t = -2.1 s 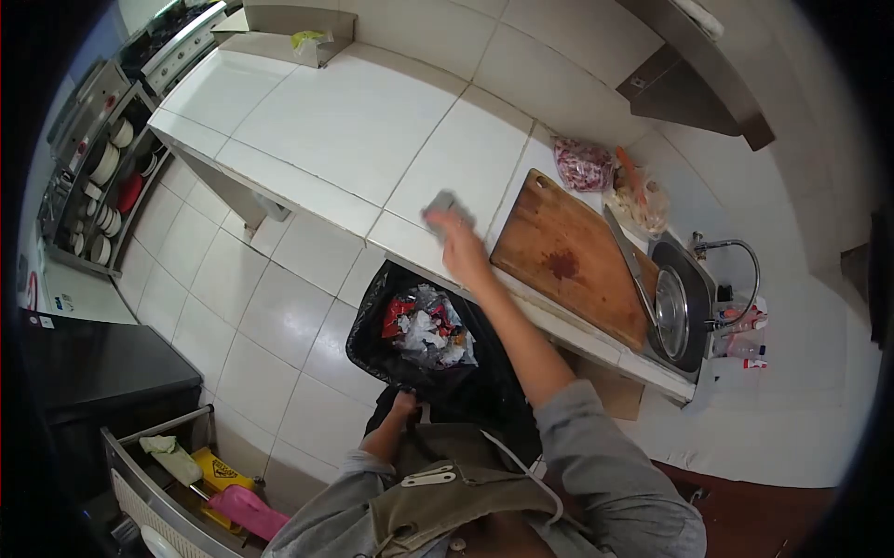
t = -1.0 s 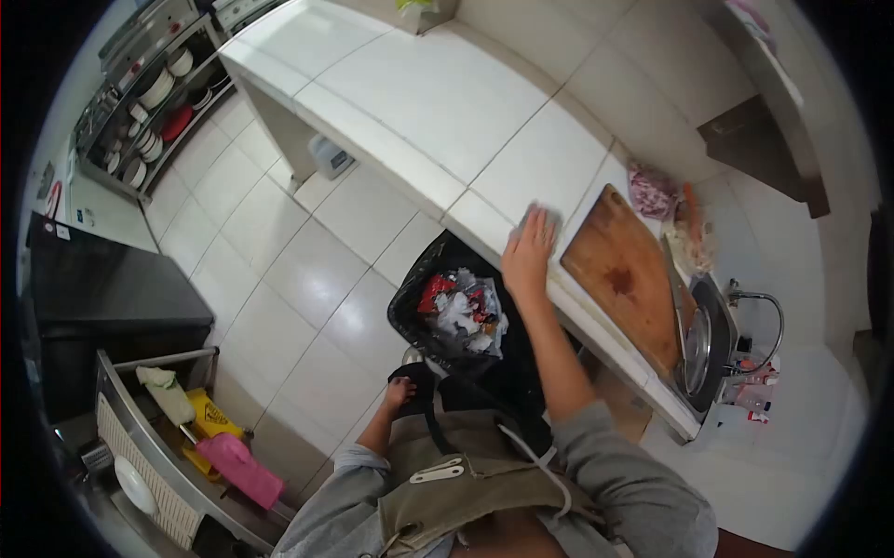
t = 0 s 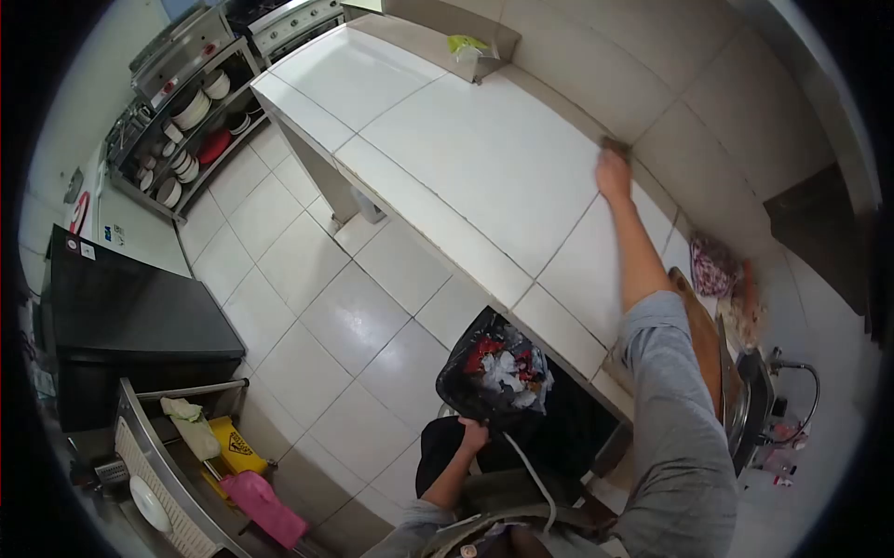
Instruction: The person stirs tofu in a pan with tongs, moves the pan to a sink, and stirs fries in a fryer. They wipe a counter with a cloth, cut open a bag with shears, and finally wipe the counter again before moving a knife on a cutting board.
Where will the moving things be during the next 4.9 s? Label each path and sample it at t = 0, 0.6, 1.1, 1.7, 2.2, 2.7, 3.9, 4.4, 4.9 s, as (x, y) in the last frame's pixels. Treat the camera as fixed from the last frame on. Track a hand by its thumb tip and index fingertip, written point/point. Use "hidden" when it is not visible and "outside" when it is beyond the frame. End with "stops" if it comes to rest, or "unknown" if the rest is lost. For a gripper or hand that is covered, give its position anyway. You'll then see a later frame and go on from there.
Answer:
gray cleaning cloth: (615, 148) (617, 154) (520, 83) (563, 157) (512, 347) (554, 467) (688, 231) stops
black-lined trash bin: (503, 379) (496, 370) (494, 368) (488, 375) (512, 397) (599, 429) hidden hidden hidden
large kitchen knife: (724, 365) (724, 365) (724, 365) (724, 365) (724, 365) (724, 365) (724, 365) (699, 378) (696, 376)
left hand: (486, 419)/(477, 406) (492, 421)/(487, 410) (496, 426)/(489, 418) (497, 420)/(492, 409) (491, 416)/(486, 413) (496, 397)/(496, 390) (651, 384)/(638, 378) (728, 289)/(735, 246) (735, 245)/(734, 245)
right hand: (602, 156)/(604, 144) (600, 161)/(604, 143) (514, 95)/(502, 83) (548, 175)/(534, 154) (525, 381)/(497, 370) (565, 476)/(566, 461) (723, 355)/(743, 332) (723, 419)/(732, 409) (749, 343)/(744, 340)

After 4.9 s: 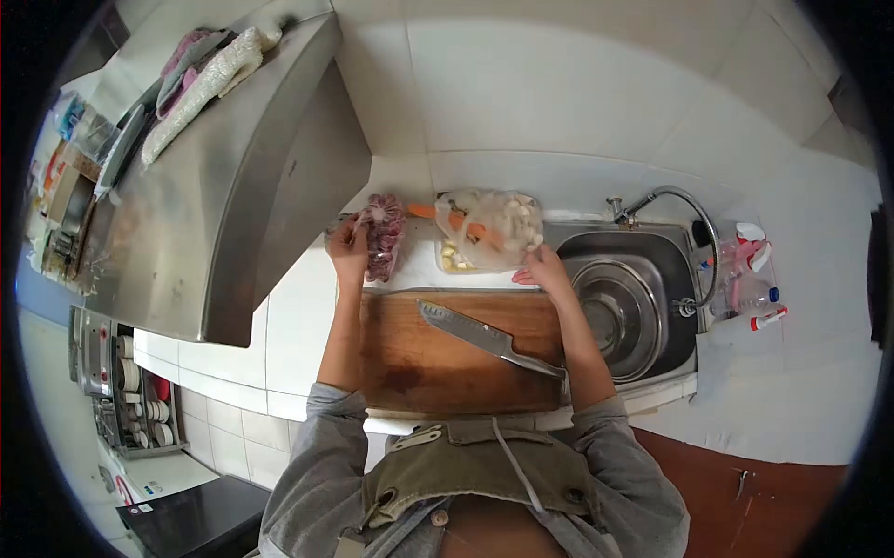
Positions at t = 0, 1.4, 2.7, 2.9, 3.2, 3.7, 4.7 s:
plastic bag of red meat: (381, 234) (439, 224) stops
clear bag of vegetables: (487, 230) (505, 232) stops
left hand: (362, 224)/(364, 223) (356, 320)/(341, 297) (332, 264)/(320, 249) (334, 251)/(335, 237) (401, 254)/(387, 231) (324, 262)/(310, 249) (324, 282)/(319, 271)
right hand: (525, 253)/(534, 244) (559, 330)/(569, 311) (540, 325)/(565, 305) stops

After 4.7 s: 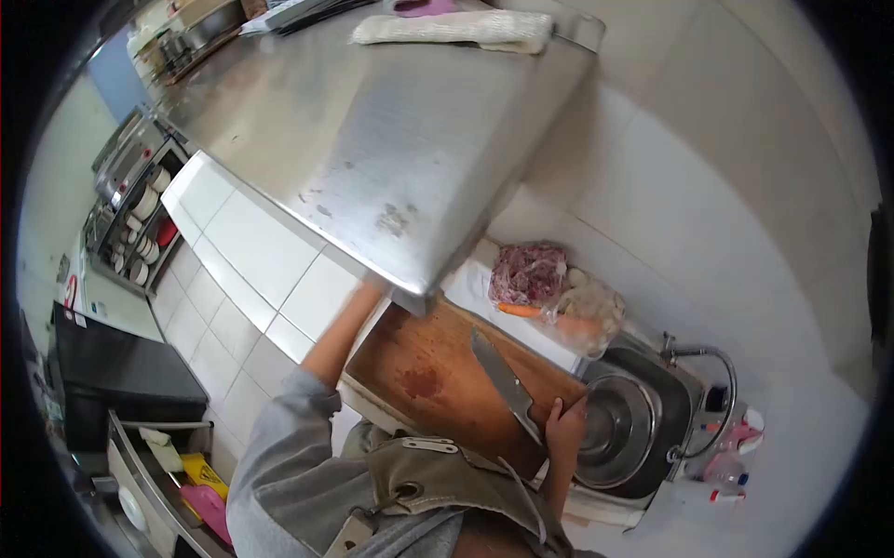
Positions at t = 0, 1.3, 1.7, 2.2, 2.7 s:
gray cleaning cloth: hidden (243, 380) (315, 227) (229, 421) (215, 429)
left hand: (403, 258)/(403, 244) (233, 362)/(232, 364) (314, 252)/(313, 237) (220, 406)/(219, 410) (192, 410)/(194, 411)

